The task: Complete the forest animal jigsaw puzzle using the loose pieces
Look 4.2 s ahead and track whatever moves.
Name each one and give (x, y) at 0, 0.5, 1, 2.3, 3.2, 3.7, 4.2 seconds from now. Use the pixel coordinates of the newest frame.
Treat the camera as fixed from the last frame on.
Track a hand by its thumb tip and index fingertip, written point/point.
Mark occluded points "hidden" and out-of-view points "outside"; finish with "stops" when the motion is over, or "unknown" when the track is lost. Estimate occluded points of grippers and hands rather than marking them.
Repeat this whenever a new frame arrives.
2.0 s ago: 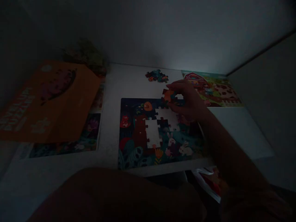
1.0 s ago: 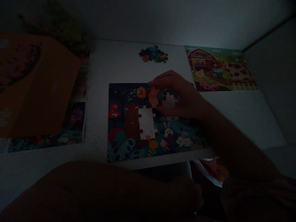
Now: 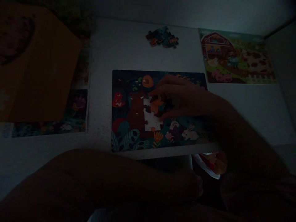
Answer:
orange and brown puzzle piece: (157, 107) (158, 112) (156, 117) (153, 122) stops
navy and orange puzzle piece: (153, 39) (153, 39) (153, 39) (153, 39) (153, 39) (155, 42) (171, 58)
left hand: (195, 189)/(193, 192) (195, 189)/(193, 192) (194, 189)/(194, 193) (195, 189)/(195, 193) (192, 183)/(188, 182) unknown
right hand: (160, 121)/(148, 99) (165, 127)/(155, 108) (163, 124)/(152, 114) (152, 115)/(146, 107) (173, 76)/(171, 69) (149, 49)/(158, 39) (170, 71)/(171, 47)

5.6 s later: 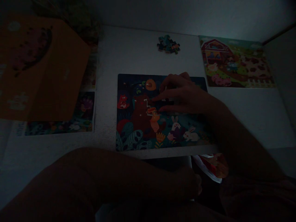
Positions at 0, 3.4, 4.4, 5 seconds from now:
teal puzzle piece: (164, 43) (175, 85) (170, 94) (173, 94)
left hand: (192, 188)/(192, 191) (189, 184)/(187, 183) (190, 187)/(188, 188) (190, 185)/(188, 188)
right hand: (160, 111)/(152, 100) (175, 100)/(168, 78) (173, 105)/(162, 86) (174, 90)/(174, 87)

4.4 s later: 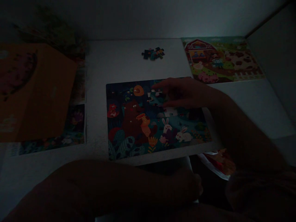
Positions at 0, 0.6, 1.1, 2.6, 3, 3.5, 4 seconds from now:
teal puzzle piece: (157, 98) (159, 98) (160, 98) (173, 112) stops
left hand: (193, 189)/(193, 191) (193, 188)/(192, 191) (194, 188)/(194, 191) (192, 190)/(192, 192) (191, 188)/(193, 190) (193, 192)/(192, 188) (194, 182)/(184, 185)
right hand: (162, 108)/(150, 91) (159, 95)/(161, 91) (160, 94)/(157, 90) (168, 111)/(163, 99) (167, 114)/(163, 96) (168, 80)/(172, 80) (153, 66)/(153, 51)

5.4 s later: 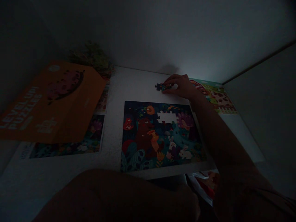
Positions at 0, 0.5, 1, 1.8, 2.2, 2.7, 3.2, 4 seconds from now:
dark blue puzzle piece: (160, 88) (168, 103) (181, 115) (175, 117) stops
left hand: (193, 212)/(186, 213) (190, 215)/(188, 215) outside/(187, 217) (191, 217)/(189, 217) (190, 218)/(188, 218) (191, 216)/(189, 218) (193, 215)/(191, 219) (188, 218)/outside
right hand: (161, 92)/(162, 88) (169, 108)/(169, 100) (176, 121)/(177, 112) (172, 124)/(176, 114) (174, 120)/(170, 113) (172, 121)/(174, 114) (172, 121)/(174, 113) (176, 113)/(171, 110)

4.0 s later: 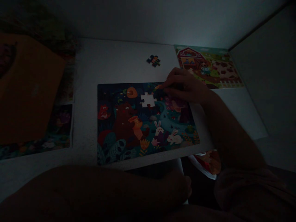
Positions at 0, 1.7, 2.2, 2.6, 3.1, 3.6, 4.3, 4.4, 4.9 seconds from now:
dark puzzle piece with orange figure: (154, 60) (152, 63) (150, 65) (150, 72) (146, 98) stops
left hand: (180, 193)/(182, 196) (184, 185)/(181, 185) (184, 189)/(180, 187) (181, 191)/(182, 187) (183, 190)/(184, 188) stops
right hand: (163, 93)/(158, 91) (152, 70)/(156, 63) (150, 73)/(153, 63) (150, 80)/(152, 65) (147, 101)/(142, 94) (149, 103)/(145, 98) (150, 103)/(149, 98) (150, 102)/(149, 98) (150, 104)/(145, 94)

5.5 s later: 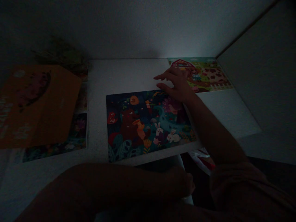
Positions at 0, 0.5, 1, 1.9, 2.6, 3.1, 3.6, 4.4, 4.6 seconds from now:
forest animal jigsaw puzzle: (149, 122) (149, 122) (150, 118) (140, 78) stops
left hand: (186, 188)/(185, 189) (197, 178)/(197, 167) (135, 169)/(138, 145) (134, 114)/(128, 95) (138, 115)/(126, 95) stops
right hand: (155, 85)/(153, 80) (163, 73)/(162, 78) (179, 148)/(173, 135) (159, 106)/(159, 88) (157, 105)/(159, 87) stops

